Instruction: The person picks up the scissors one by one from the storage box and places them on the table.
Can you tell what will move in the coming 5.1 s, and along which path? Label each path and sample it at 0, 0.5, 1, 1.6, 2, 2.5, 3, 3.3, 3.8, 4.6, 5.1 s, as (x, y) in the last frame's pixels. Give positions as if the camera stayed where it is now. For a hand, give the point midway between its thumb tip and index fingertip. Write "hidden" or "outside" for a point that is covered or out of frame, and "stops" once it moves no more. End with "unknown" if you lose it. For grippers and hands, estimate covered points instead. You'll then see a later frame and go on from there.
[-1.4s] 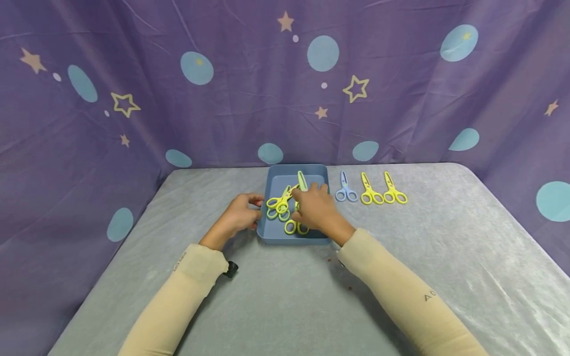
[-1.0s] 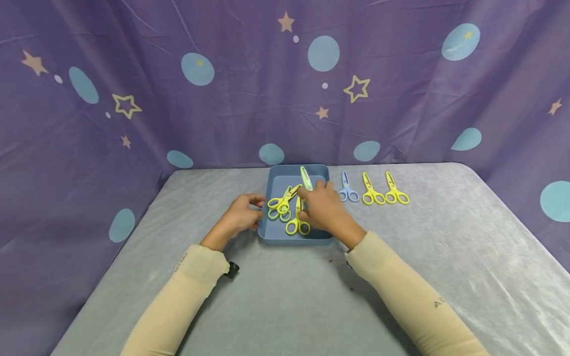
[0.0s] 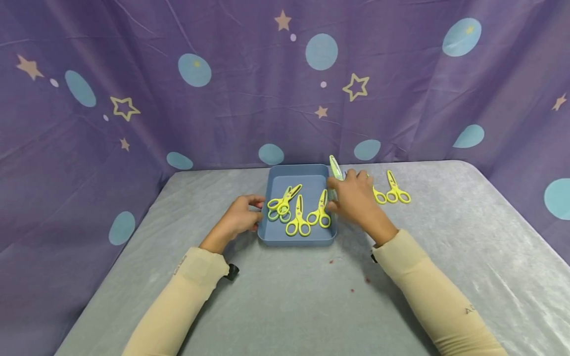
light green scissors: (338, 172) (355, 168) (383, 166) (404, 168) (415, 170) (416, 180) (413, 186) (413, 187) (414, 189) stops
right hand: (324, 195) (341, 192) (366, 189) (390, 191) (404, 191) (407, 196) (404, 201) (404, 201) (391, 187) (340, 186) (315, 191)

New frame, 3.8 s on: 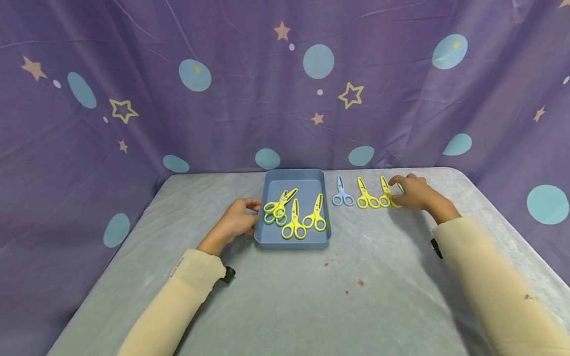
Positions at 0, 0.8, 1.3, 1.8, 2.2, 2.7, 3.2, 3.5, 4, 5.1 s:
yellow scissors: (315, 215) (315, 215) (315, 215) (315, 215) (315, 215) (313, 204) (301, 203) (299, 199) stops
right hand: (384, 191) (336, 189) (312, 194) (290, 205) (281, 216) (276, 222) (272, 219) (281, 211) (289, 210) (286, 213)

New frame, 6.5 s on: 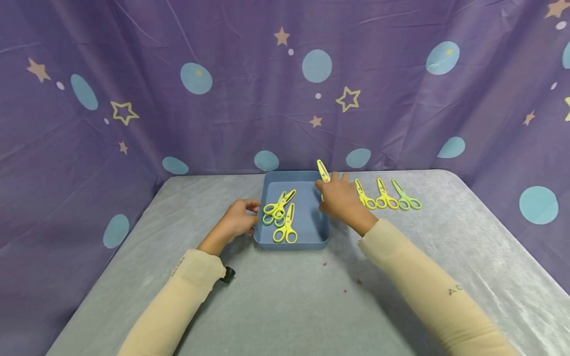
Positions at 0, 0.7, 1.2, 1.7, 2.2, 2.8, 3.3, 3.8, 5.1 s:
yellow scissors: (326, 177) (343, 184) (344, 193) (343, 206) (343, 214) (344, 218) (347, 229) stops
right hand: (314, 199) (330, 207) (331, 216) (331, 229) (330, 239) (331, 241) (327, 222) (315, 207) (268, 219)

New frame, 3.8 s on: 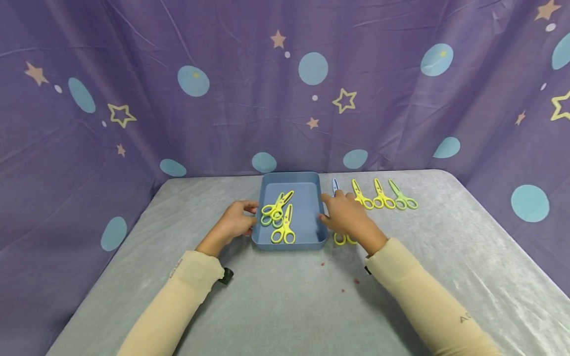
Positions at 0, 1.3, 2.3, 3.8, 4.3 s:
yellow scissors: (277, 206) (277, 206) (282, 202) (289, 195) (289, 195)
right hand: (312, 207) (266, 220) (272, 224) (264, 203) (265, 204)

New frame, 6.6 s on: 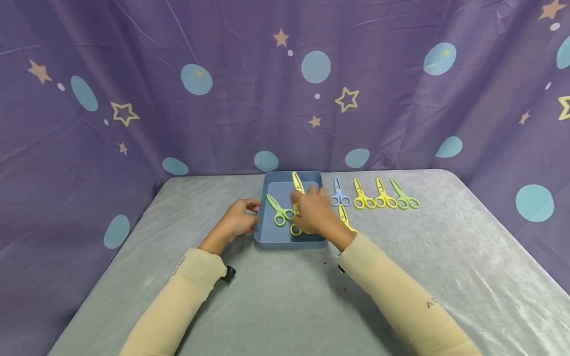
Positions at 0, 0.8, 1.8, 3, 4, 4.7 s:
yellow scissors: (299, 188) (329, 190) (373, 211) (370, 223) (375, 233) (375, 233)
right hand: (287, 211) (319, 215) (360, 233) (359, 244) (333, 215) (303, 216)

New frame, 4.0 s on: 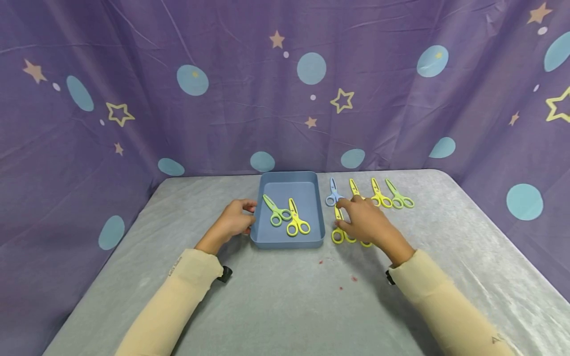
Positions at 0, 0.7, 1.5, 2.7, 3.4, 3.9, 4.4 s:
yellow scissors: (297, 220) (297, 220) (293, 218) (290, 212) (290, 209) (293, 203) (301, 199)
right hand: (329, 215) (299, 216) (281, 221) (278, 231) (277, 228) (281, 224) (290, 221)

